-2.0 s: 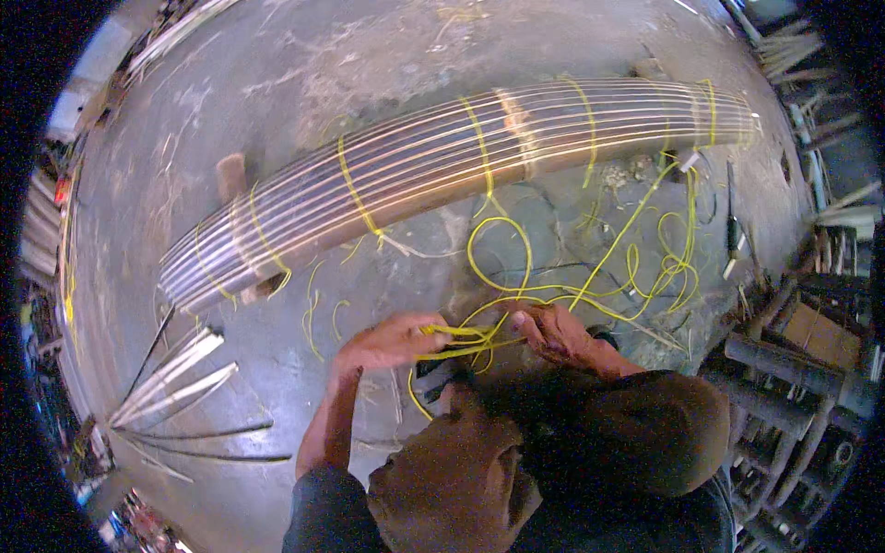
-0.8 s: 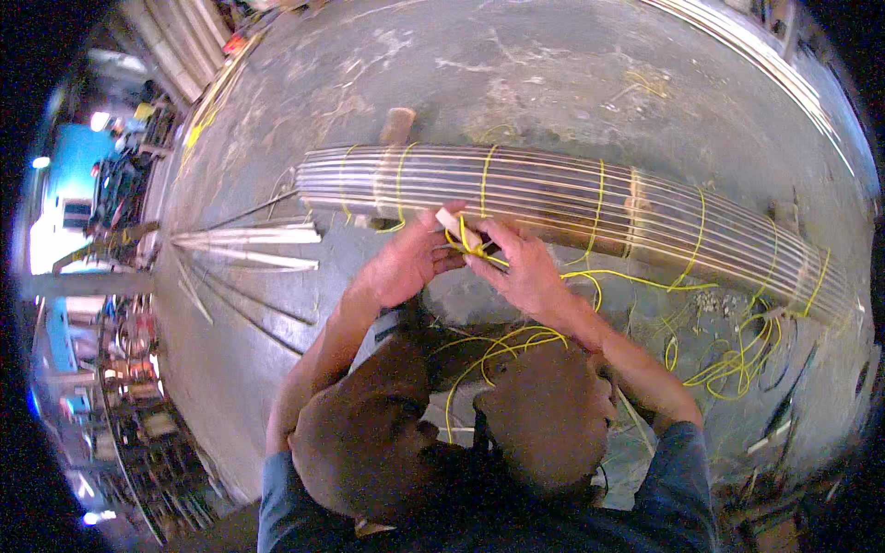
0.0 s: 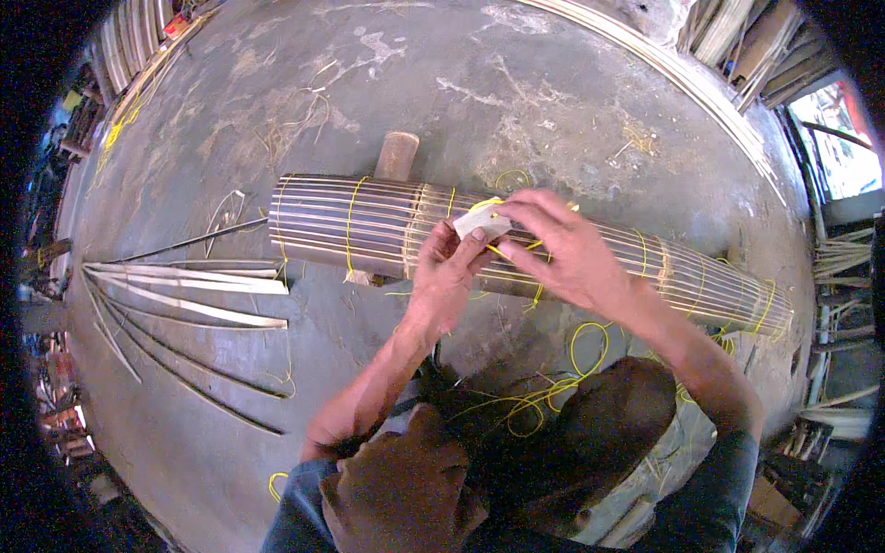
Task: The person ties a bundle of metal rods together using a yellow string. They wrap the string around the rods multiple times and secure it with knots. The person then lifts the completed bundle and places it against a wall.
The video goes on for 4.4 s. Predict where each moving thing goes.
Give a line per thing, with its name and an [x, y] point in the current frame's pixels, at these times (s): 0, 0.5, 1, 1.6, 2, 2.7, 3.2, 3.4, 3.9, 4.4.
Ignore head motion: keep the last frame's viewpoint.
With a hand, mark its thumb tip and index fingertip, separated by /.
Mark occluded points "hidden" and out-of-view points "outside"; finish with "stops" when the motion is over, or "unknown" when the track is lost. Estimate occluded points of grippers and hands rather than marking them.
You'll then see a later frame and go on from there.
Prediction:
yellow cord with small wooden block: [484, 221] [459, 241] [436, 258] [452, 232] [456, 237] [483, 265] [459, 280] [447, 271] [424, 340] [379, 339]
left hand: [475, 228]/[477, 223] [407, 244]/[410, 223] [418, 233]/[438, 234] [431, 244]/[445, 243] [439, 262]/[451, 257] [420, 244]/[405, 251] [348, 258]/[331, 264] [339, 289]/[323, 291] [305, 302]/[305, 315] [207, 305]/[215, 295]
right hand: [508, 249]/[503, 208] [475, 212]/[463, 203] [461, 276]/[437, 236] [468, 243]/[461, 212] [440, 268]/[459, 226] [474, 278]/[464, 259] [469, 300]/[470, 285] [474, 275]/[478, 266] [485, 255]/[498, 286] [480, 353]/[485, 341]

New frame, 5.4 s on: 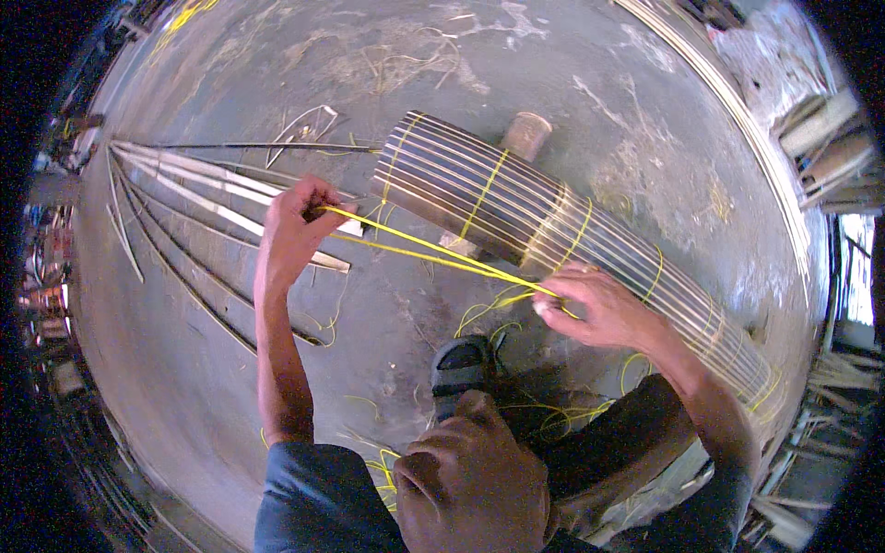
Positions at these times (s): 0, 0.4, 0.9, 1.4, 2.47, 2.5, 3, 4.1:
bundle of long bamboo slats: [588, 249] [588, 249] [588, 249] [577, 260] [596, 263] [599, 271] [604, 271] [630, 270]
yellow cord with small wooden block: [512, 279] [475, 199] [506, 167] [590, 247] [640, 308] [643, 314] [596, 306] [598, 337]
left hand: [348, 204]/[333, 207] [338, 182]/[349, 189] [413, 208]/[413, 204] [390, 201]/[406, 192] [425, 172]/[441, 167] [424, 165]/[440, 160] [372, 216]/[384, 208] [567, 345]/[573, 331]
right hand: [545, 311]/[545, 293] [437, 111]/[443, 129] [475, 119]/[482, 126] [577, 187]/[570, 176] [628, 343]/[632, 337] [628, 333]/[631, 326] [597, 312]/[603, 286] [717, 411]/[686, 418]

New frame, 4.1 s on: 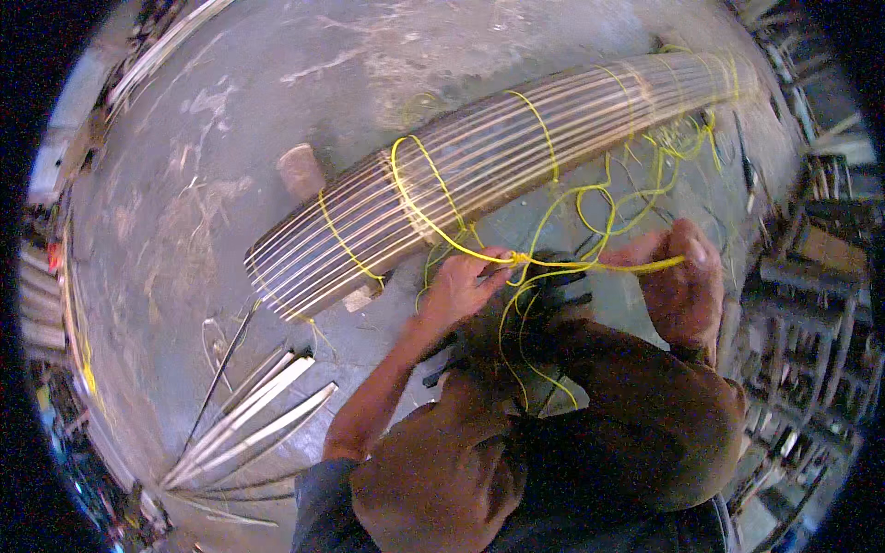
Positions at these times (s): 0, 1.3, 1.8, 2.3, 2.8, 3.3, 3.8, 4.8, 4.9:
bundle of long bamboo slats: [491, 155] [521, 144] [579, 128] [519, 151] [520, 159] [520, 157] [524, 154] [504, 148] [504, 148]
yellow cord with small wooden block: [514, 259] [565, 183] stops
left hand: [509, 274]/[505, 253] [426, 235]/[434, 200] [423, 215]/[413, 201] [443, 211]/[426, 193] [435, 215]/[418, 195] [442, 214]/[430, 195] [434, 212]/[417, 199] [434, 252]/[430, 215] [433, 254]/[431, 215]
right hand: [692, 233]/[666, 260] [479, 227]/[466, 226] [462, 230]/[462, 220] [461, 231]/[449, 230] [448, 228]/[440, 233] [443, 218]/[444, 217] [446, 226]/[447, 223] [463, 222]/[453, 206] [466, 218]/[455, 206]

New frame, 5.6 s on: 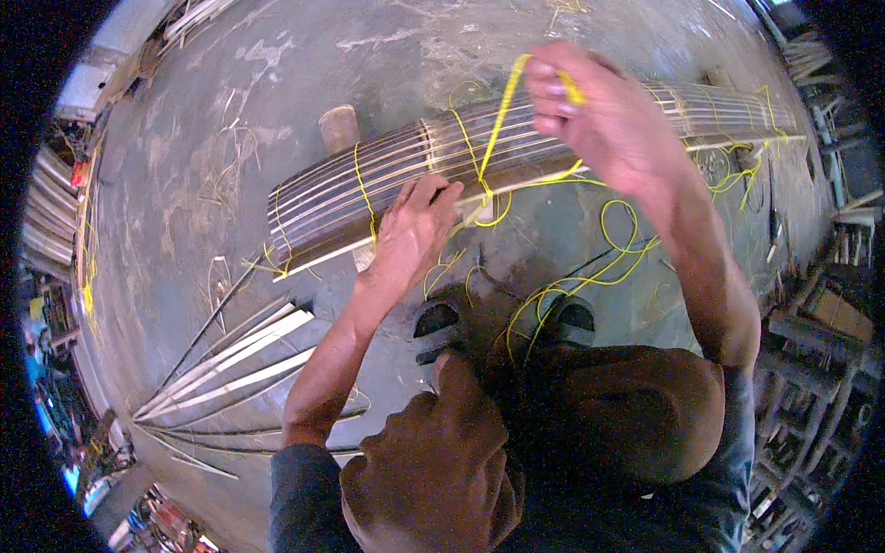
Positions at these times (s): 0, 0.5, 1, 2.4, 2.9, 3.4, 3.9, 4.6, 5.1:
bundle of long bamboo slats: [512, 149] [536, 156] [561, 133] [574, 126] [577, 127] [576, 129] [580, 130] [582, 136] [561, 138]
yellow cord with small wooden block: [487, 180] [514, 179] [484, 181] [500, 183] [501, 189] [486, 186] [490, 185] [501, 183] [482, 181]
left hand: [453, 218]/[456, 189] [460, 181]/[456, 154] [474, 145]/[458, 144] [522, 148]/[513, 142] [523, 164]/[507, 153] [520, 154]/[499, 142] [529, 154]/[505, 145] [507, 156]/[504, 133] [461, 186]/[453, 159]
right hand: [537, 59]/[545, 84] [393, 38]/[423, 64] [536, 150]/[554, 176] [562, 169]/[552, 179] [566, 156]/[561, 159] [519, 166]/[512, 169] [520, 163]/[512, 163] [538, 188]/[529, 195] [424, 266]/[418, 232]

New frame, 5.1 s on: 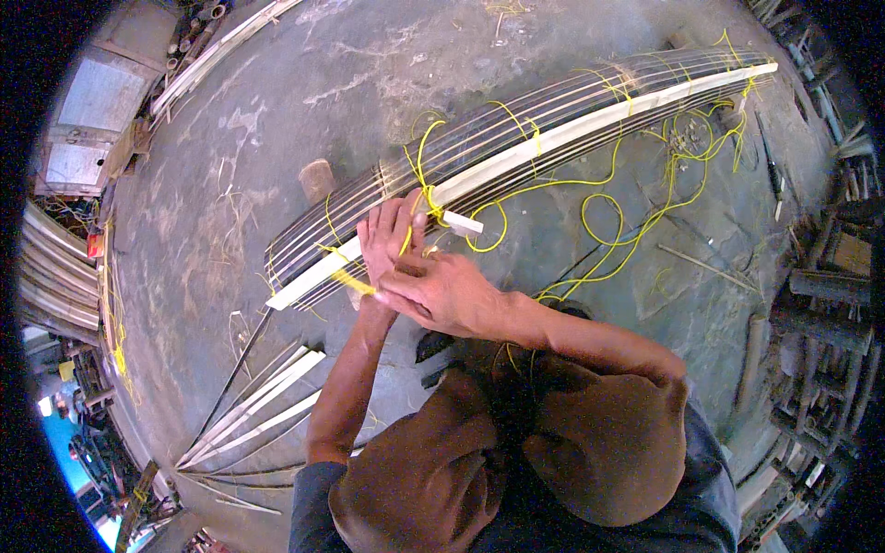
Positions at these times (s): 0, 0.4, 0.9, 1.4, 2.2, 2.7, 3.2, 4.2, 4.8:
bundle of long bamboo slats: [509, 149] [505, 144] [497, 149] [489, 150] [493, 152] [495, 156] [495, 151] [492, 158] [502, 151]
yellow cord with small wooden block: [436, 210] [436, 204] [436, 209] [440, 209] [444, 213] [445, 225] [437, 212] stops
left hand: [423, 217]/[411, 193] [403, 192]/[411, 178] [409, 200]/[414, 180] [423, 206]/[422, 183] [416, 208]/[415, 197] [427, 259]/[430, 244] [443, 222]/[429, 223] [435, 250]/[428, 237] [430, 254]/[422, 246]
right hand: [391, 299]/[382, 269] [441, 222]/[454, 209] [445, 209]/[439, 227] [451, 216]/[441, 232] [460, 227]/[448, 244] [447, 245]/[434, 250] [438, 252]/[439, 227] [485, 210]/[492, 211] [511, 193]/[508, 217]

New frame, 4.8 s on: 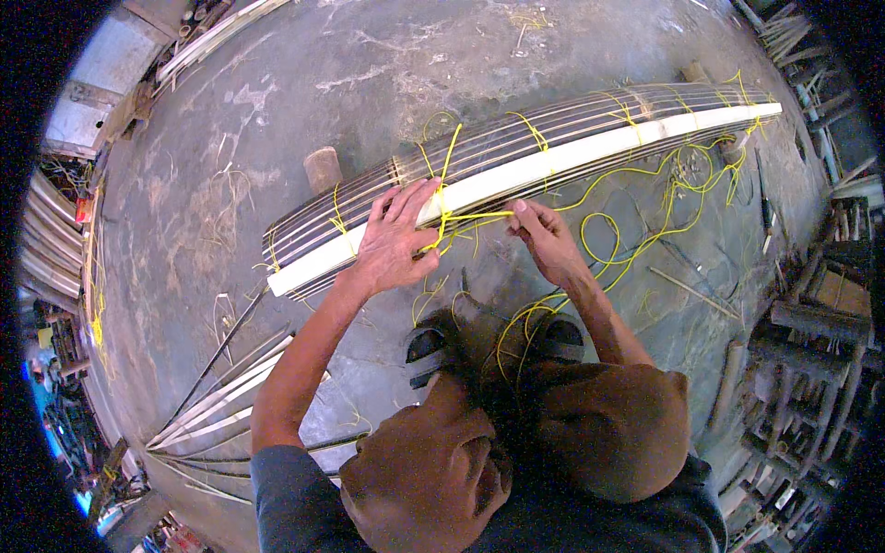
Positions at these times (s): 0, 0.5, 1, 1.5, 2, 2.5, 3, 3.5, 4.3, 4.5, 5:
bundle of long bamboo slats: [514, 163] [507, 165] [506, 163] [504, 168] [503, 166] [508, 165] [504, 167] [502, 168] [502, 175] [502, 170] [532, 156]
left hand: [433, 256]/[425, 247] [433, 257]/[422, 252] [433, 255]/[425, 248] [433, 252]/[427, 248] [433, 254]/[423, 253] [449, 256]/[435, 245] [458, 231]/[441, 229] [429, 216]/[424, 217] [447, 229]/[438, 219] [456, 239]/[457, 221] [432, 234]/[421, 188]
right hand: [517, 205]/[511, 227] [469, 203]/[468, 194] [459, 226]/[451, 209] [464, 238]/[459, 222] [486, 211]/[477, 210] [484, 176]/[490, 201] [430, 273]/[422, 261] [443, 220]/[442, 207] [469, 244]/[469, 202] [466, 235]/[465, 190] [491, 197]/[490, 157]

